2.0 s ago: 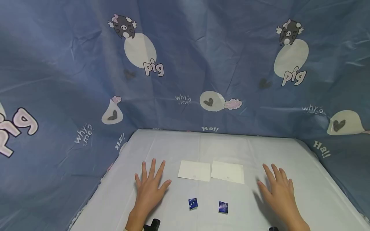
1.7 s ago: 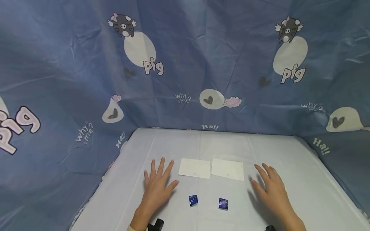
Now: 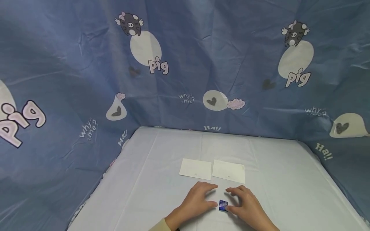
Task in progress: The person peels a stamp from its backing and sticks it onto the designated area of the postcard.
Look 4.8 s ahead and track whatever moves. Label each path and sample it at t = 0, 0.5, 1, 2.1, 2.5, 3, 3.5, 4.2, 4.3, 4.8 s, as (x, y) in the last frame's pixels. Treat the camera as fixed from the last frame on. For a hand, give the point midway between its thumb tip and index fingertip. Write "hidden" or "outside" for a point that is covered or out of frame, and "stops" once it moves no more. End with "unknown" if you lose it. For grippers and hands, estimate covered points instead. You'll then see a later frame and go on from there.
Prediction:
small blue postage stamp: (223, 205) (224, 206) (224, 206) (223, 203) (224, 199) (224, 194) stops
left hand: (214, 195) (218, 200) (219, 203) (219, 201) (219, 197) (218, 190) (219, 190) (221, 191) (221, 191) (223, 193)
right hand: (222, 199) (220, 204) (219, 208) (222, 204) (222, 199) (222, 194) stops

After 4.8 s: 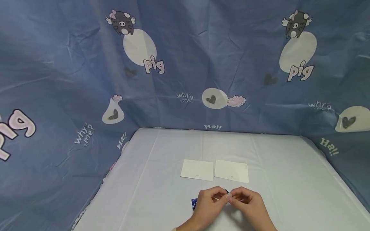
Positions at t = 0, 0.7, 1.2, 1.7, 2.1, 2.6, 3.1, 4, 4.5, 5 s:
left hand: (226, 196) (225, 194) (224, 194) (223, 194) (222, 194) (221, 193) (220, 192) (218, 189) (219, 189) (221, 192)

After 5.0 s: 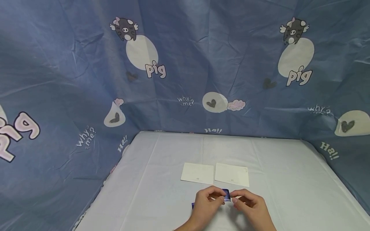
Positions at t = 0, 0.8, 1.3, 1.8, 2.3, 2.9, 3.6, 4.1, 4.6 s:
small blue postage stamp: (226, 195) (228, 197) (228, 198) (231, 195) (235, 191) (241, 182) (243, 173) stops
left hand: (222, 196) (223, 195) (223, 196) (224, 193) (221, 178) (218, 165) (218, 168) (218, 172) (218, 174)
right hand: (228, 197) (226, 196) (226, 196) (229, 195) (233, 190) (239, 182) (242, 173) stops

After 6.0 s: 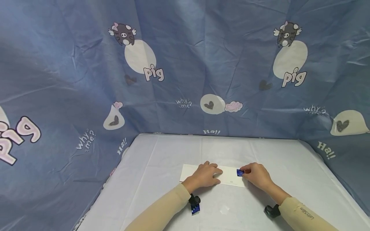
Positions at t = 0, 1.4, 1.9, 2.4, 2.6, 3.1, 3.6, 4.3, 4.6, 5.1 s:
left hand: (217, 178) (217, 178) (217, 178) (218, 178) (217, 178) (218, 178) (218, 178) (218, 174) (216, 169) (205, 173)
right hand: (238, 173) (237, 175) (234, 176) (234, 175) (235, 175) (236, 180) (234, 181) (235, 174) (233, 173) (223, 178)

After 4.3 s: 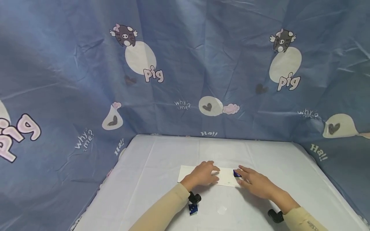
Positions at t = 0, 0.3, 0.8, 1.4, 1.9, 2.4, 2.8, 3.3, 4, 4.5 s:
left hand: (215, 175) (213, 170) (203, 173) (194, 186) (190, 194) (188, 201) (188, 203) (188, 208) stops
right hand: (232, 175) (230, 174) (221, 178) (210, 186) (198, 196) (193, 201) (192, 205) (191, 210) stops

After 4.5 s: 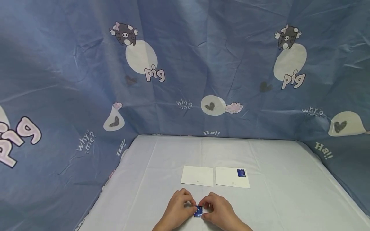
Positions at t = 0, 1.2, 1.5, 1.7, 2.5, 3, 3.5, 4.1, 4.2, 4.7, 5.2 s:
small blue postage stamp: (198, 211) (201, 203) (202, 199) stops
left hand: (193, 209) (195, 201) (196, 196) (196, 194) (199, 194) stops
right hand: (197, 213) (199, 203) (201, 199) stops

